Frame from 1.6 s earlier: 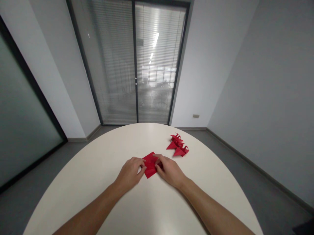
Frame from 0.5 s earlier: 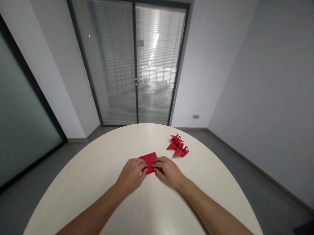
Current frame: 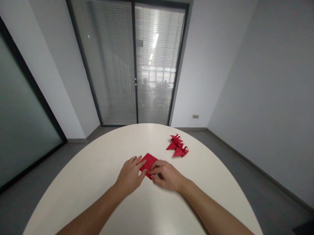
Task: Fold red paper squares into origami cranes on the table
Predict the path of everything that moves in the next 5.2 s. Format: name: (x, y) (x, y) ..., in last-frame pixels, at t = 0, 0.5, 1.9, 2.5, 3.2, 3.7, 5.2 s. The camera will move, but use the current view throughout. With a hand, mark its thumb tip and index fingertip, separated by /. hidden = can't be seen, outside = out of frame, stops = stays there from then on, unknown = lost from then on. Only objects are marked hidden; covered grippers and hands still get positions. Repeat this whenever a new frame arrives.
left hand: (144, 169)/(146, 161) (143, 167)/(146, 160) (147, 177)/(150, 170) (147, 176)/(151, 172) (147, 176)/(154, 169) (146, 174)/(153, 166) (147, 175)/(154, 172)
right hand: (153, 177)/(148, 177) (153, 177)/(145, 172) (160, 168)/(151, 161) (160, 166)/(153, 156) (159, 165)/(154, 163) (156, 167)/(151, 166) (151, 180)/(150, 163)

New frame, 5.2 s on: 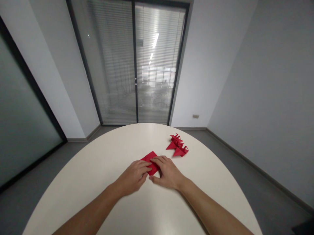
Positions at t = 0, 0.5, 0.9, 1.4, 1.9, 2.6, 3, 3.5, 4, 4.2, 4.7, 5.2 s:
red origami paper: (151, 163) (150, 163) (149, 167) (150, 168) (150, 169) (149, 169) (150, 170) (151, 172) (151, 172) (151, 172) (150, 173) (150, 174)
left hand: (147, 174)/(154, 171) (146, 174)/(153, 170) (145, 168)/(150, 159) (147, 169)/(149, 154) (142, 168)/(149, 159) (140, 164)/(144, 165) (141, 164)/(142, 165) (142, 165)/(142, 166) (141, 164)/(141, 166) (141, 164)/(142, 166) (141, 162)/(140, 162) (142, 161)/(142, 160)
right hand: (151, 178)/(150, 162) (152, 178)/(149, 161) (152, 172)/(148, 160) (152, 170)/(150, 157) (156, 169)/(152, 155) (159, 166)/(156, 164) (157, 162)/(157, 162) (157, 163)/(157, 162) (158, 164)/(157, 162) (157, 163)/(158, 162) (156, 162)/(156, 163) (155, 164)/(156, 164)

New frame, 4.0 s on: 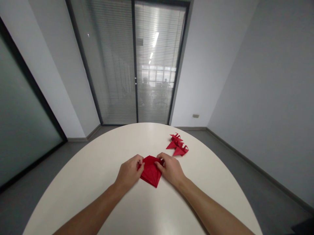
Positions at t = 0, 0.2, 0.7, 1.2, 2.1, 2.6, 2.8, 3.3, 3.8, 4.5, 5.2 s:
red origami paper: (152, 171) (152, 171) (150, 172) (150, 173) (151, 174) (152, 175) (152, 172) (151, 163) (150, 164) stops
left hand: (141, 163)/(142, 165) (142, 163)/(142, 165) (141, 161)/(140, 161) (142, 161)/(142, 159) (144, 163)/(144, 163) (144, 162)/(147, 161) (143, 161)/(146, 159) (142, 159)/(146, 154) (141, 156)/(143, 154) (141, 158)/(141, 153) (138, 158)/(138, 152)
right hand: (158, 163)/(157, 161) (158, 162)/(158, 161) (156, 161)/(157, 162) (155, 163)/(156, 163) (155, 163)/(155, 163) (156, 162)/(155, 161) (157, 160)/(156, 159) (150, 169)/(151, 166) (150, 171)/(152, 172) (155, 167)/(153, 160) (155, 168)/(150, 157)

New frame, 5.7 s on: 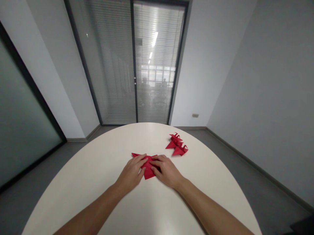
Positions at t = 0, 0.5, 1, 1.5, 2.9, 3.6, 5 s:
left hand: (143, 166)/(148, 159) (141, 166)/(142, 158) (145, 169)/(149, 161) (142, 166)/(146, 160) (140, 160)/(141, 160) (136, 156)/(137, 151) (146, 172)/(148, 165)
right hand: (152, 167)/(148, 164) (152, 168)/(148, 163) (153, 168)/(147, 165) (150, 172)/(146, 164) (154, 163)/(152, 160) (154, 158)/(153, 159) (152, 170)/(150, 161)

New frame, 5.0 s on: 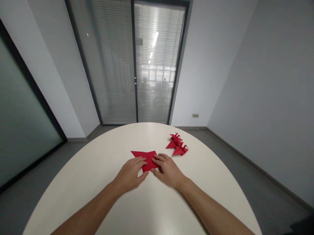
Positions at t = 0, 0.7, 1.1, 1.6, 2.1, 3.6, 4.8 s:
left hand: (147, 171)/(148, 164) (144, 166)/(146, 165) (141, 165)/(145, 158) (144, 166)/(147, 166) (145, 169)/(148, 163) (144, 174)/(151, 164) (147, 172)/(151, 168)
right hand: (152, 170)/(151, 161) (153, 167)/(154, 169) (155, 165)/(151, 163) (156, 168)/(149, 167) (155, 172)/(148, 172) (158, 167)/(151, 165) (158, 165)/(152, 156)

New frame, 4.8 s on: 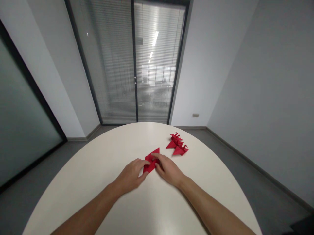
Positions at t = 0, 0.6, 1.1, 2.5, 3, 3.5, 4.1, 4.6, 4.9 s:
red origami paper: (151, 162) (151, 161) (151, 162) (149, 167) (150, 167) (150, 168) (151, 170) stops
left hand: (147, 171)/(151, 167) (147, 173)/(154, 168) (144, 170)/(152, 163) (147, 170)/(150, 156) (144, 167)/(149, 164) (141, 169)/(146, 168) (141, 164)/(142, 164) stops
right hand: (158, 165)/(152, 156) (154, 165)/(151, 166) (152, 170)/(153, 164) (153, 167)/(152, 164) (158, 168)/(153, 166) (159, 163)/(157, 162) (157, 162)/(156, 162) stops

